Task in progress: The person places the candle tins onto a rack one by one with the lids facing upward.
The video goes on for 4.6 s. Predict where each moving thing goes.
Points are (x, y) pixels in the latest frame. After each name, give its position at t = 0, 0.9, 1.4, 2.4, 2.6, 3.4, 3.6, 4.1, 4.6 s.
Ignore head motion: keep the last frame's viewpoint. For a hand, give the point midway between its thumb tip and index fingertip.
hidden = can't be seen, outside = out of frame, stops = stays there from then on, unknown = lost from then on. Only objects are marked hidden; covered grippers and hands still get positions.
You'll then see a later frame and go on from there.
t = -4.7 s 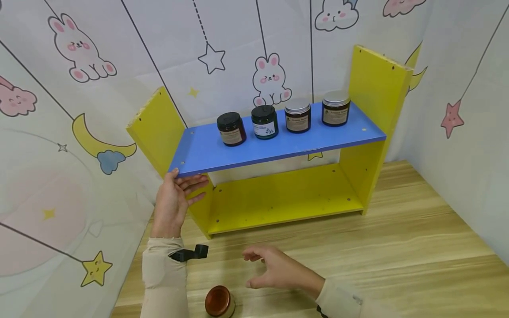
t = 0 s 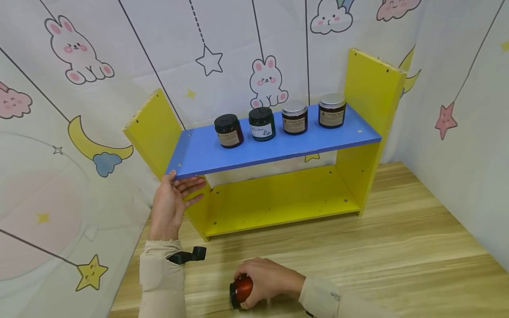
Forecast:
amber candle jar with black lid: (241, 292) (245, 289) (249, 284) (255, 287) (256, 287) (256, 287) (257, 284) (257, 273) (256, 259)
right hand: (234, 291) (236, 286) (242, 285) (249, 286) (250, 284) (249, 284) (249, 281) (249, 268) (248, 253)

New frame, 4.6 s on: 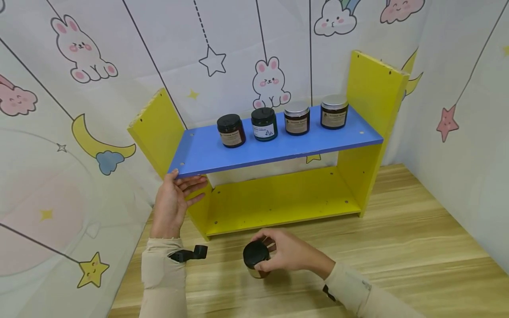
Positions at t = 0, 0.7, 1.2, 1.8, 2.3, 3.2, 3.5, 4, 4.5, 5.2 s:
amber candle jar with black lid: (257, 259) (254, 239) (252, 224) (250, 211) (250, 193) (248, 158) (248, 153) (247, 149) (244, 149) (235, 150)
right hand: (249, 252) (245, 233) (244, 218) (242, 205) (243, 186) (241, 151) (240, 146) (236, 141) (230, 141) (224, 143)

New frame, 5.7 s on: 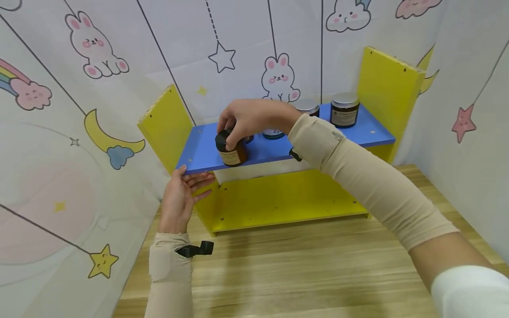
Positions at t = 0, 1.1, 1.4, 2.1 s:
amber candle jar with black lid: (231, 148) (213, 148) (210, 146) (207, 139)
right hand: (219, 142) (199, 140) (195, 138) (194, 131)

